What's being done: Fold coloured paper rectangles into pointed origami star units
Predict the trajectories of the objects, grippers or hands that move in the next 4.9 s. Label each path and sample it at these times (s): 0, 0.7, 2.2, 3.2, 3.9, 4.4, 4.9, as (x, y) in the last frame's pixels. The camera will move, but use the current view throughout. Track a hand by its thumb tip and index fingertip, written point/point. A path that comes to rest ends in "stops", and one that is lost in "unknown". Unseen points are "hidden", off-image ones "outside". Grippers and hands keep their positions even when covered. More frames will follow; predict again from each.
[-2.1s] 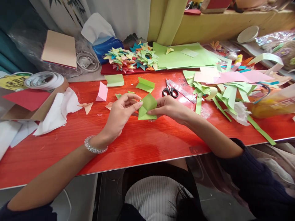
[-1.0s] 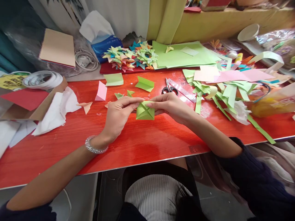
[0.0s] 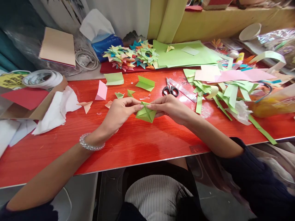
green origami paper: (146, 113) (145, 100) (145, 111) (146, 105) (141, 103) (143, 111) (145, 104)
left hand: (145, 104)/(143, 106) (142, 101)/(136, 100) (146, 104)/(142, 105) (147, 107)/(144, 103) (141, 101)/(139, 89) (145, 106)/(146, 98) (144, 104)/(145, 93)
right hand: (146, 106)/(145, 111) (147, 103)/(146, 104) (146, 109)/(146, 110) (147, 105)/(146, 102) (146, 103)/(148, 101) (143, 104)/(146, 106) (147, 99)/(151, 100)

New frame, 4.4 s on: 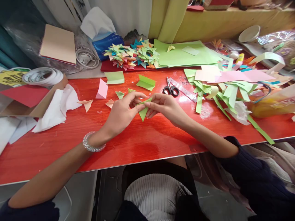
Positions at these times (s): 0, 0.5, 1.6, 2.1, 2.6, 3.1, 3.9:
green origami paper: (144, 110) (146, 102) (146, 102) (145, 103) (146, 106) (146, 103) (143, 102)
left hand: (146, 105)/(147, 97) (145, 103)/(146, 92) (143, 102)/(147, 101) (146, 101)/(145, 105) (147, 104)/(145, 105) (148, 108)/(145, 106) (142, 101)/(140, 99)
right hand: (144, 103)/(147, 105) (148, 98)/(152, 99) (149, 99)/(151, 101) (147, 102)/(148, 96) (147, 100)/(146, 104) (146, 100)/(146, 105) (146, 104)/(143, 103)

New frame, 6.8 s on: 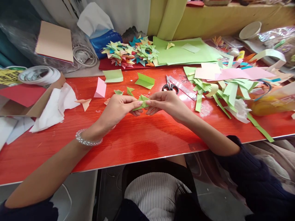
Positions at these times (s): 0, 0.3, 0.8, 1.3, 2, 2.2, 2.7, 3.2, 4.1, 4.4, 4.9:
green origami paper: (143, 103) (144, 102) (145, 100) (140, 106) (145, 103) (146, 103) (142, 98) (143, 102) (144, 109) (139, 109) (140, 102)
left hand: (145, 103)/(144, 108) (145, 104)/(139, 112) (146, 101)/(140, 101) (141, 100)/(139, 108) (146, 106)/(149, 98) (144, 104)/(149, 96) (141, 96)/(142, 94) (145, 101)/(144, 103) (145, 106)/(142, 109) (141, 96)/(140, 108) (146, 103)/(141, 107)
right hand: (144, 100)/(146, 105) (145, 98)/(146, 104) (144, 99)/(146, 107) (139, 112)/(138, 115) (145, 104)/(140, 107) (145, 104)/(140, 106) (146, 101)/(143, 96) (142, 108)/(143, 111) (143, 111)/(143, 117) (143, 112)/(146, 119) (141, 107)/(147, 114)

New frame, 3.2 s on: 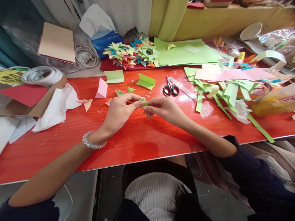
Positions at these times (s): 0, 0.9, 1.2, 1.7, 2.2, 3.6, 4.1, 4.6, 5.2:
green origami paper: (144, 103) (145, 109) (141, 109) (141, 102) (143, 98) (137, 98) stops
pink origami paper: (102, 89) (102, 89) (102, 89) (102, 89) (102, 89) (102, 89) (102, 89) (117, 93) (146, 102)
left hand: (147, 101)/(145, 103) (146, 106)/(143, 109) (143, 96)/(142, 109) (147, 103)/(143, 107) (147, 100)/(143, 105) (110, 75)/(109, 64) (115, 71)/(106, 69) unknown
right hand: (143, 108)/(144, 112) (144, 111)/(145, 117) (144, 112)/(147, 119) (143, 108)/(149, 115) (144, 104)/(148, 112) (146, 98)/(147, 92) (149, 96)/(147, 93) (145, 96)/(140, 94) (149, 94)/(148, 97)

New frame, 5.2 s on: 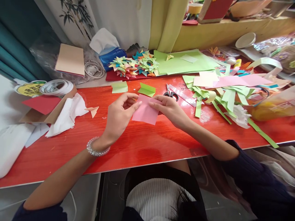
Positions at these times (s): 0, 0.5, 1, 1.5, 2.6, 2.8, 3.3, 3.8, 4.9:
pink origami paper: (146, 110) (151, 114) (152, 116) (153, 119) (146, 115) (147, 116) (146, 120) (146, 123) (146, 114)
left hand: (141, 103)/(139, 97) (142, 111)/(150, 104) (148, 108)/(148, 107) (150, 111)/(150, 115) (145, 107)/(142, 110) (144, 106)/(142, 110) (145, 108)/(143, 111) (146, 118)/(142, 122) (139, 103)/(138, 107)
right hand: (149, 102)/(148, 105) (151, 100)/(147, 107) (150, 103)/(149, 108) (149, 105)/(148, 108) (146, 112)/(143, 110) (152, 106)/(143, 101) (147, 110)/(142, 108) (145, 116)/(143, 119) (149, 105)/(150, 111)

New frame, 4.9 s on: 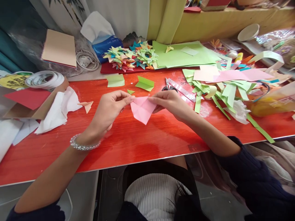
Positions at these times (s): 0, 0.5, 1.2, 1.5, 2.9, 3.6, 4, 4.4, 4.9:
pink origami paper: (143, 109) (145, 103) (147, 106) (147, 108) (147, 114) (147, 115) (146, 116) (147, 123) (141, 91)
left hand: (136, 98)/(135, 102) (141, 104)/(137, 99) (143, 102)/(144, 105) (143, 101)/(145, 104) (146, 104)/(149, 105) (147, 106)/(146, 107) (146, 107)/(144, 110) (148, 111)/(146, 115) (135, 97)/(130, 98)
right hand: (147, 100)/(148, 106) (143, 105)/(139, 103) (150, 100)/(141, 95) (151, 92)/(142, 85) (144, 112)/(143, 113) (147, 110)/(150, 117) (143, 112)/(149, 118) (146, 119)/(151, 124) (145, 99)/(141, 103)

